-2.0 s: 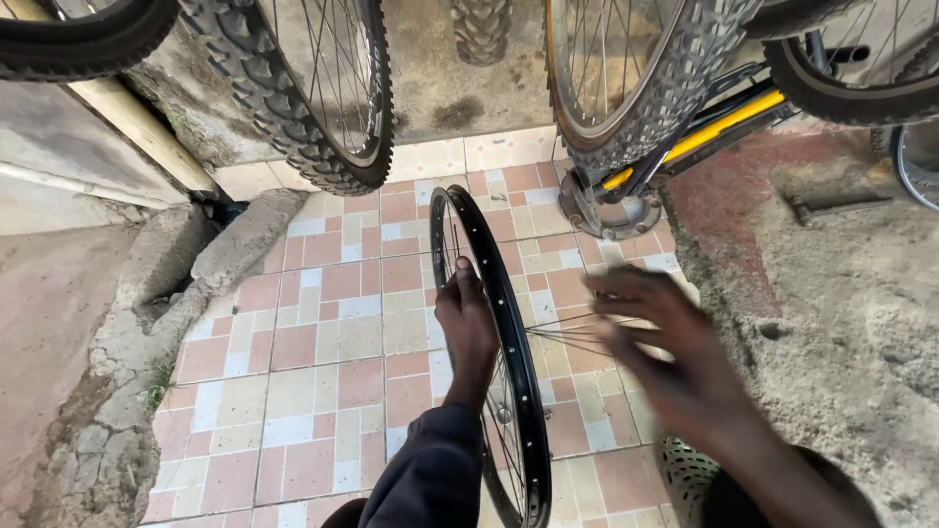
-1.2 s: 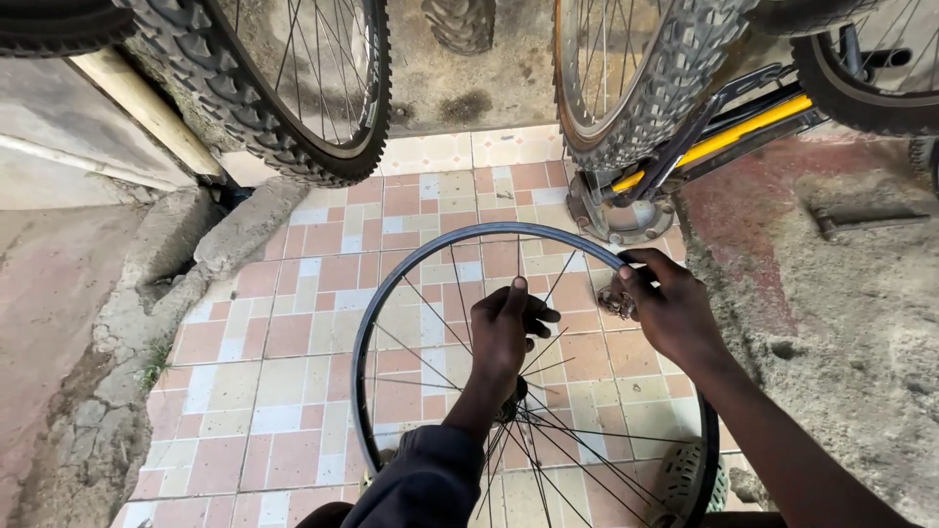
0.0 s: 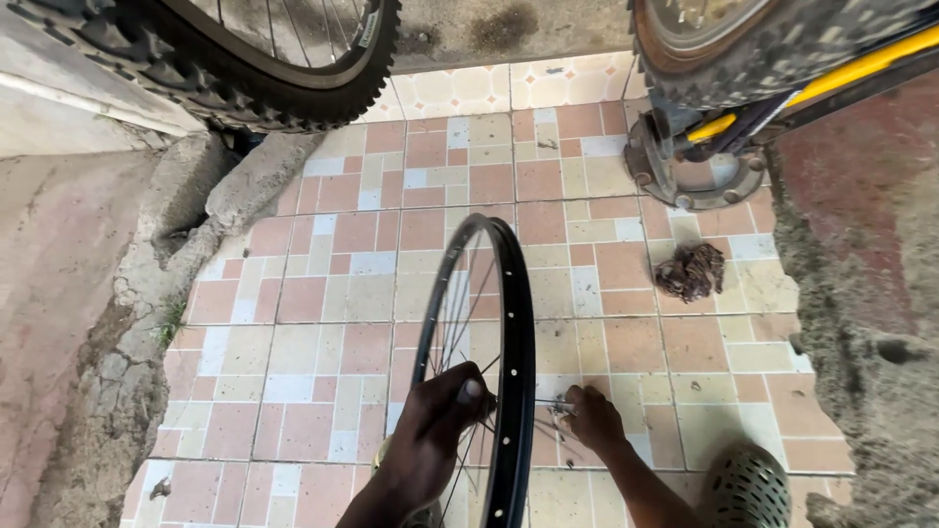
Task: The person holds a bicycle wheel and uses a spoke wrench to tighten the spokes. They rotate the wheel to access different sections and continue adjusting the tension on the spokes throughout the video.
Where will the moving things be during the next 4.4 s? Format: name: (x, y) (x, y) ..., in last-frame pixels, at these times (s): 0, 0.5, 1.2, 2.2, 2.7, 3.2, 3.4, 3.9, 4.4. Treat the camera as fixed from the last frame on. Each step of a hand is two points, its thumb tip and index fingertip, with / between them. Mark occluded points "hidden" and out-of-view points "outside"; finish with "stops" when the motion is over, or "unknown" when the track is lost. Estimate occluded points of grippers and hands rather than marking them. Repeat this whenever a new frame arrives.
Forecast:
black bicycle wheel without tire: (472, 393) (462, 400) (478, 457) outside outside outside outside outside outside
left hand: (478, 379)/(466, 419) (459, 380)/(453, 424) (480, 377)/(500, 417) (634, 499)/(656, 522) (647, 480)/(666, 509) (657, 484)/(672, 517) (644, 484)/(658, 517) (638, 481)/(655, 513) (660, 475)/(670, 473)
right hand: (566, 415)/(569, 399) (585, 411)/(575, 400) (643, 311)/(637, 302) (737, 526)/(723, 505) outside outside/(712, 511) (693, 510)/(686, 489) (673, 475)/(655, 459) (690, 447)/(671, 439)

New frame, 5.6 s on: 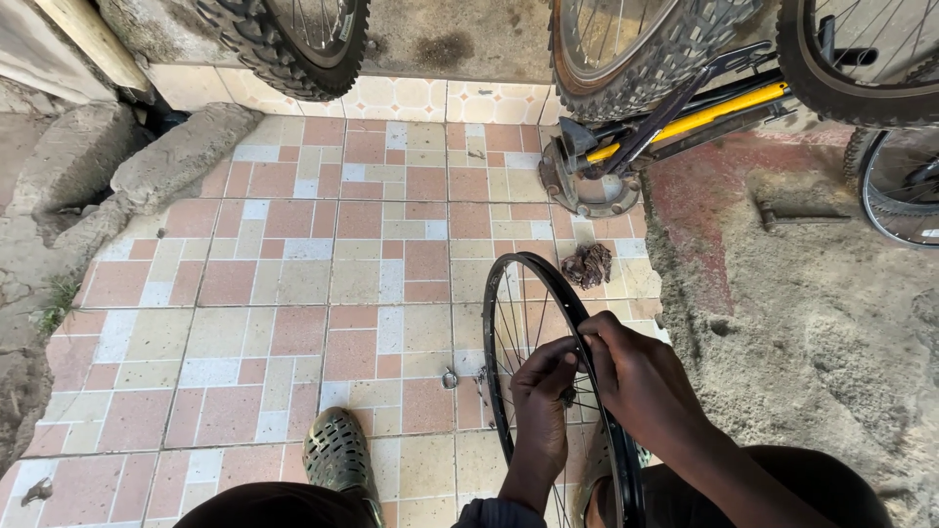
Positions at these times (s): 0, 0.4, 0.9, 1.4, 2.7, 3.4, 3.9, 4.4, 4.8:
left hand: (577, 360)/(580, 342) (573, 361)/(577, 344) (589, 371)/(595, 357) (587, 376)/(598, 356) (601, 371)/(600, 370) stops
right hand: (590, 345)/(584, 336) (597, 358)/(594, 344) (606, 358)/(599, 345) (608, 356)/(601, 344) (616, 369)/(605, 360) stops

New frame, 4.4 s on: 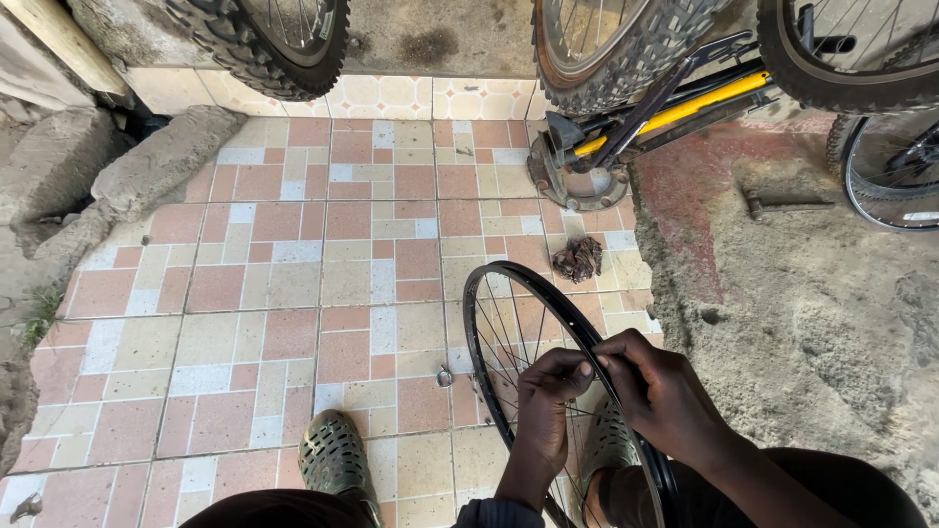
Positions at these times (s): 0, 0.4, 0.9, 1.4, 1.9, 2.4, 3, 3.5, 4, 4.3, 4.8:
left hand: (594, 369)/(592, 365) (595, 370)/(592, 364) (590, 367)/(589, 363) (589, 365)/(591, 365) (593, 367)/(588, 371) (586, 360)/(582, 366) (576, 361)/(579, 363) stops
right hand: (604, 367)/(594, 359) (605, 368)/(593, 358) (601, 369)/(587, 365) (602, 366)/(591, 360) (603, 364)/(594, 359) (599, 359)/(589, 354) (591, 359)/(579, 350) (600, 362)/(583, 351) (590, 358)/(582, 352) (588, 360)/(580, 357) (591, 358)/(580, 342)

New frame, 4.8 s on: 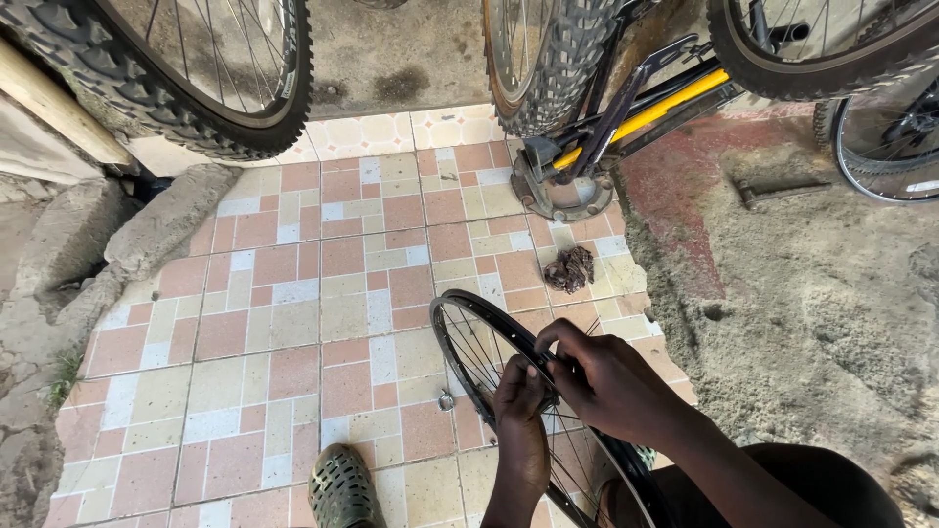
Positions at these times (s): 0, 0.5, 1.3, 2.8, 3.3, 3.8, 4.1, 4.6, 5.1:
black bicycle wheel without tire: (544, 414) (544, 416) (549, 421) (479, 329) (430, 315) (396, 301) (397, 291) (415, 321) (478, 341)
left hand: (541, 369)/(545, 379) (536, 367)/(538, 373) (534, 366)/(541, 374) (505, 291)/(495, 276) (475, 271)/(466, 277) (463, 281)/(453, 282) (451, 282)/(441, 288) (470, 303)/(455, 296) (506, 313)/(491, 274)
right hand: (553, 369)/(541, 355) (555, 370)/(542, 353) (551, 369)/(541, 347) (522, 277)/(511, 298) (501, 327)/(504, 318) (480, 422)/(491, 413) (492, 420)/(493, 414) (459, 410)/(461, 421) (571, 297)/(561, 295)

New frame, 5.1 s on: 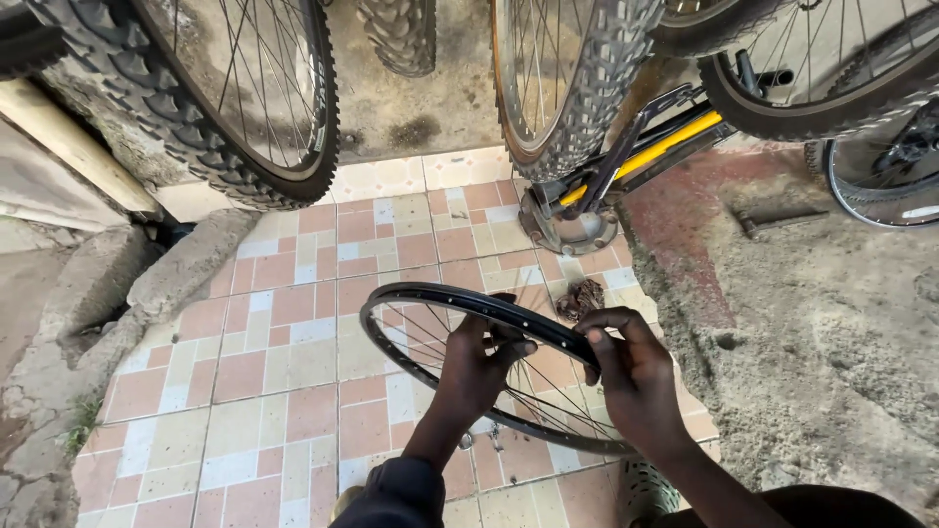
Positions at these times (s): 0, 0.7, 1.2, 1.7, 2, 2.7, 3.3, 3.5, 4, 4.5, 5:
black bicycle wheel without tire: (506, 373) (569, 412) (563, 419) (565, 410) (575, 413) (584, 432) (580, 442) (578, 442) (578, 444) (577, 449) (573, 452)
left hand: (531, 344)/(515, 307) (585, 376)/(585, 382) (579, 369)/(593, 364) (579, 367)/(584, 377) (592, 369)/(599, 374) (600, 387)/(616, 382) (594, 400)/(616, 391) (596, 398)/(615, 393) (597, 398)/(613, 395) (601, 398)/(610, 403) (597, 401)/(608, 406)
right hand: (597, 327)/(586, 326) (601, 333)/(594, 334) (608, 368)/(596, 362) (601, 364)/(599, 364) (608, 368)/(600, 369) (623, 381)/(602, 371) (619, 383)/(604, 375) (619, 383)/(606, 377) (620, 381)/(608, 378) stops

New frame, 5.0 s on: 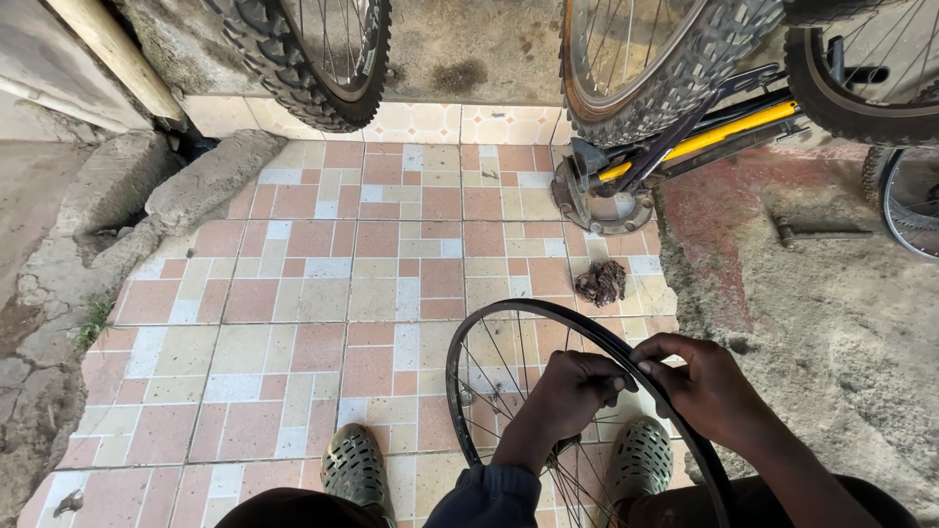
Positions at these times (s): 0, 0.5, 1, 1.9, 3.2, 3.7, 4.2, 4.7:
black bicycle wheel without tire: (584, 430) (582, 432) (583, 435) (597, 412) (605, 382) (584, 366) (587, 363) (558, 348)
left hand: (617, 384)/(629, 390) (619, 385)/(628, 395) (620, 384)/(626, 394) (628, 363)/(624, 368) (602, 328)/(608, 338) (592, 321)/(599, 332) (592, 312)/(601, 326) (575, 289)/(577, 293)
right hand: (642, 367)/(631, 370) (643, 367)/(634, 374) (642, 367)/(633, 373) (641, 361)/(632, 364) (621, 329)/(622, 323) (614, 323)/(613, 316) (611, 315)/(622, 309) (593, 285)/(583, 297)

